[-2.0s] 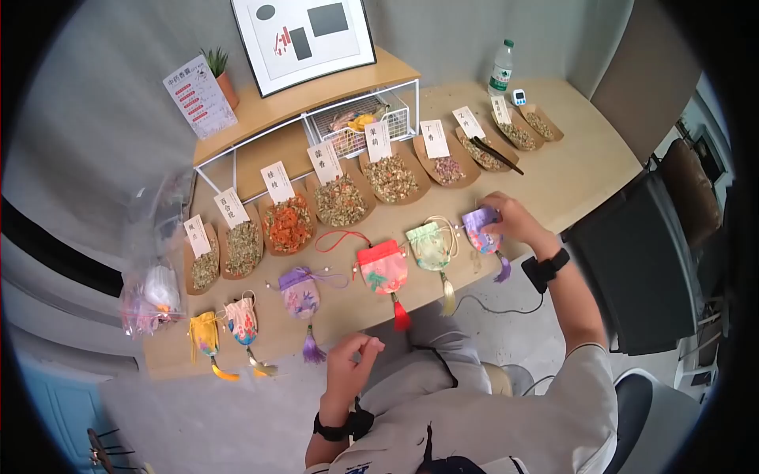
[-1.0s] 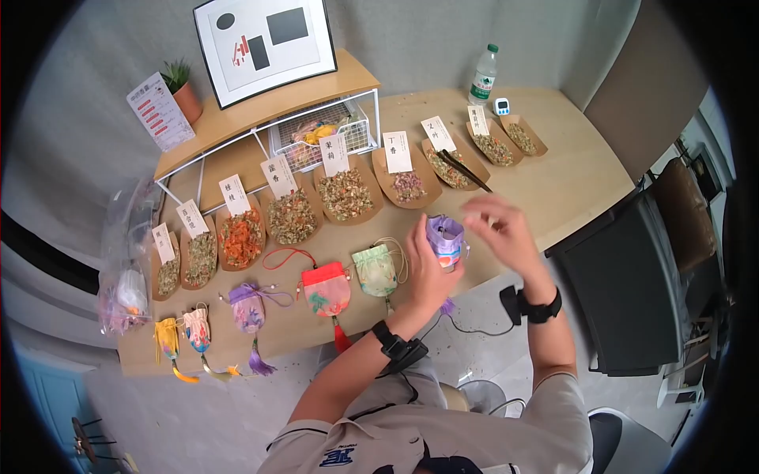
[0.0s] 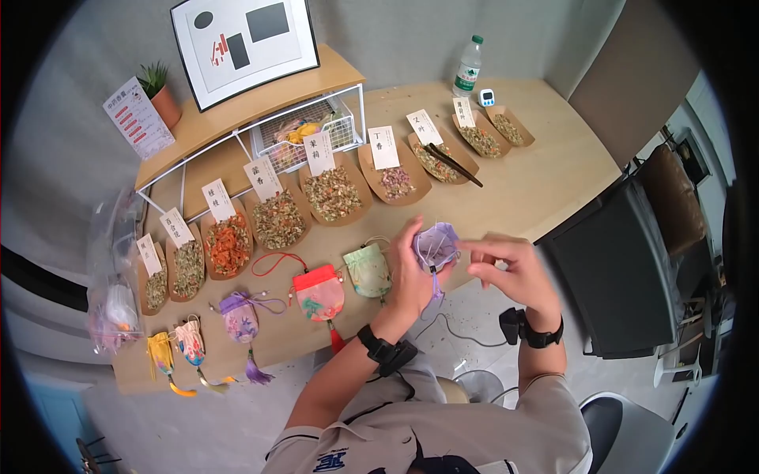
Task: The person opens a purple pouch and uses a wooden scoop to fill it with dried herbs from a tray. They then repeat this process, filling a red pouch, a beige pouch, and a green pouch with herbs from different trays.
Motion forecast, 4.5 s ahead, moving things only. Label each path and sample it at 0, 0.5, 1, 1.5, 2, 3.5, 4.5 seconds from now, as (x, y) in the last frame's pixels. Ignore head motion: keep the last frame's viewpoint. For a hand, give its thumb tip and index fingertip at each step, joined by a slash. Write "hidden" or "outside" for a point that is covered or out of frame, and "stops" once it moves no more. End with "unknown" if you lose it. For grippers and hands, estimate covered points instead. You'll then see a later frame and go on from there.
purple drawstring pouch with orange and blue print: (436, 250) (440, 252) (440, 249) (434, 222) (424, 228) (416, 229) (404, 222)
dark wooden tongs: (453, 165) (453, 165) (453, 165) (453, 164) (449, 144) (413, 174) (422, 188)
left hand: (450, 262)/(415, 219) (446, 285)/(409, 215) (452, 263)/(422, 216) (445, 241)/(417, 197) (435, 243)/(407, 207) (422, 245)/(397, 210) (413, 235)/(385, 203)
right hand: (466, 271)/(457, 247) (455, 266)/(455, 255) (452, 261)/(451, 258) (465, 166)/(474, 155) (455, 158)/(457, 147) (417, 176)/(428, 172) (433, 187)/(440, 178)

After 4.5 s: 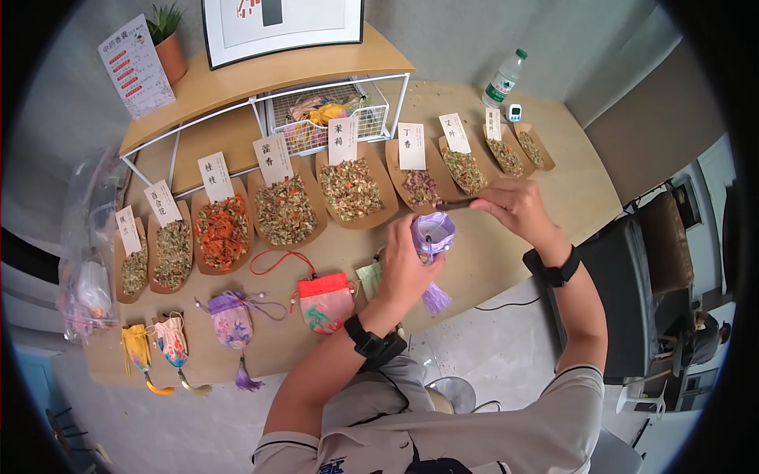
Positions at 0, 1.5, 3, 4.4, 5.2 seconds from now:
dark wooden tongs: (460, 204) (454, 221) (431, 179) (450, 194) (449, 176)
left hand: (438, 251)/(415, 213) (442, 254)/(414, 196) (437, 256)/(409, 213) stops
right hand: (474, 207)/(481, 198) (462, 228)/(472, 216) (436, 185)/(439, 173) (465, 199)/(473, 189) (458, 183)/(470, 178)

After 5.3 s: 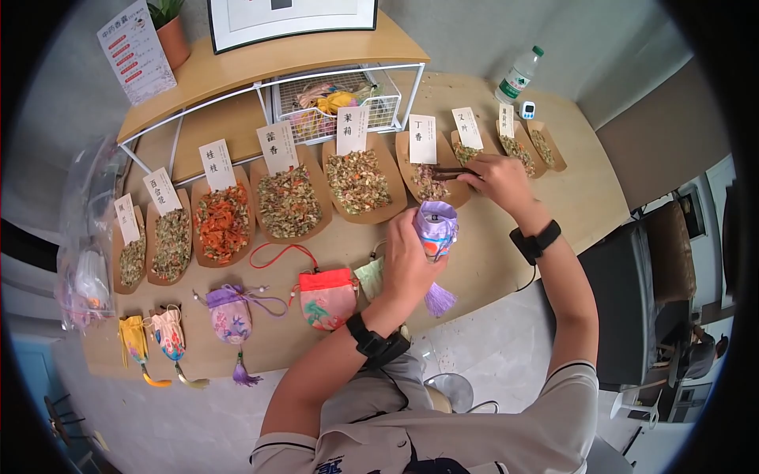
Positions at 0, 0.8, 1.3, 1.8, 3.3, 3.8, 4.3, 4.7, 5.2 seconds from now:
dark wooden tongs: (453, 173) (439, 175) (443, 173) (465, 206) (430, 167) (441, 159) (464, 207) (473, 178) (453, 169)
right hand: (463, 179)/(473, 172) (447, 180)/(459, 177) (452, 178)/(459, 174) (481, 212)/(490, 200) (437, 171)/(447, 169) (451, 164)/(460, 162) (479, 211)/(488, 202) (480, 186)/(494, 184) (461, 175)/(477, 175)

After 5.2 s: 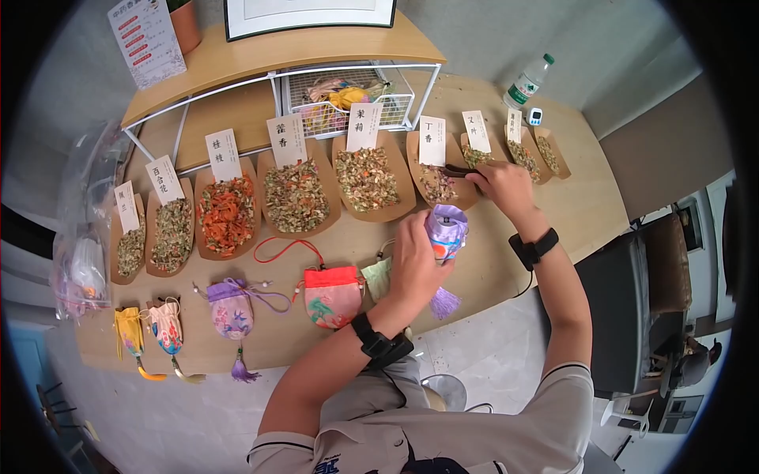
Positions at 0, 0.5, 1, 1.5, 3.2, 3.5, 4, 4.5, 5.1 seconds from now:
dark wooden tongs: (461, 172) (456, 174) (457, 172) (475, 204) (459, 176) (458, 178) (467, 175) (475, 206) (456, 179)
right hand: (469, 177)/(485, 178) (463, 181)/(476, 179) (466, 176)/(478, 181) (486, 211)/(495, 203) (467, 184)/(481, 183) (465, 185)/(479, 188) (475, 180)/(484, 181) (487, 214)/(497, 206) (464, 186)/(476, 182)

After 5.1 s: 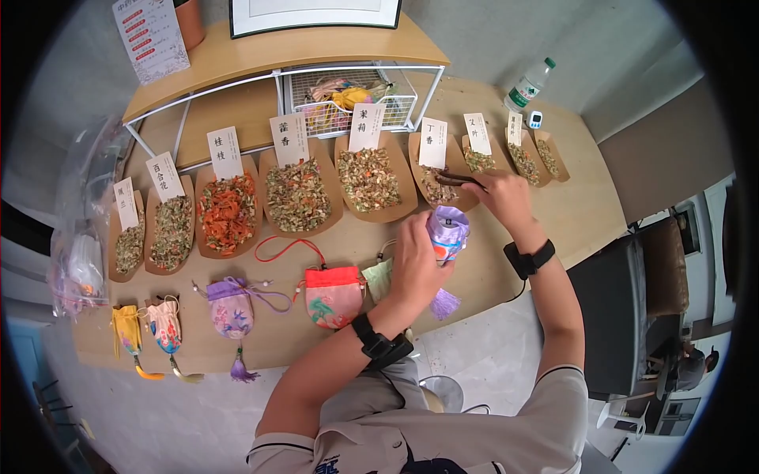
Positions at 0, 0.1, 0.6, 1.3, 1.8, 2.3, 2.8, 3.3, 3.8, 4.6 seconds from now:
dark wooden tongs: (458, 180) (456, 179) (453, 182) (475, 215) (448, 185) (446, 186) (446, 185) (473, 210) (480, 196) (461, 192)
right hand: (465, 188)/(477, 183) (463, 187)/(476, 183) (461, 188)/(474, 191) (488, 221)/(498, 213) (459, 193)/(467, 183) (455, 193)/(460, 183) (455, 191)/(466, 192) (485, 216)/(495, 208) (488, 207)/(499, 198) (470, 200)/(482, 195)

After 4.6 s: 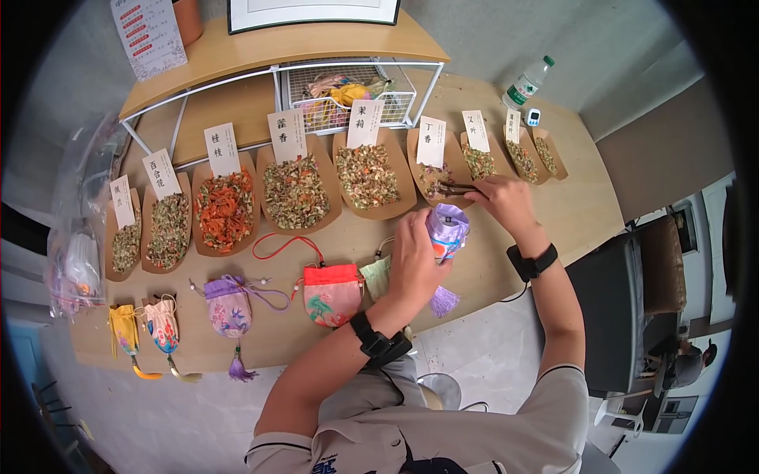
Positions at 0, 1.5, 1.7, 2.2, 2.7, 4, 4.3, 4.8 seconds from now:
dark wooden tongs: (460, 188) (479, 199) (460, 195) (448, 191) (447, 190) (455, 187) (450, 186) (449, 187)
right hand: (468, 197)/(481, 192) (489, 210)/(500, 199) (473, 205)/(482, 196) (459, 197)/(467, 190) (457, 197)/(468, 194) (467, 195)/(477, 189) (462, 193)/(468, 185) (461, 194)/(468, 192)

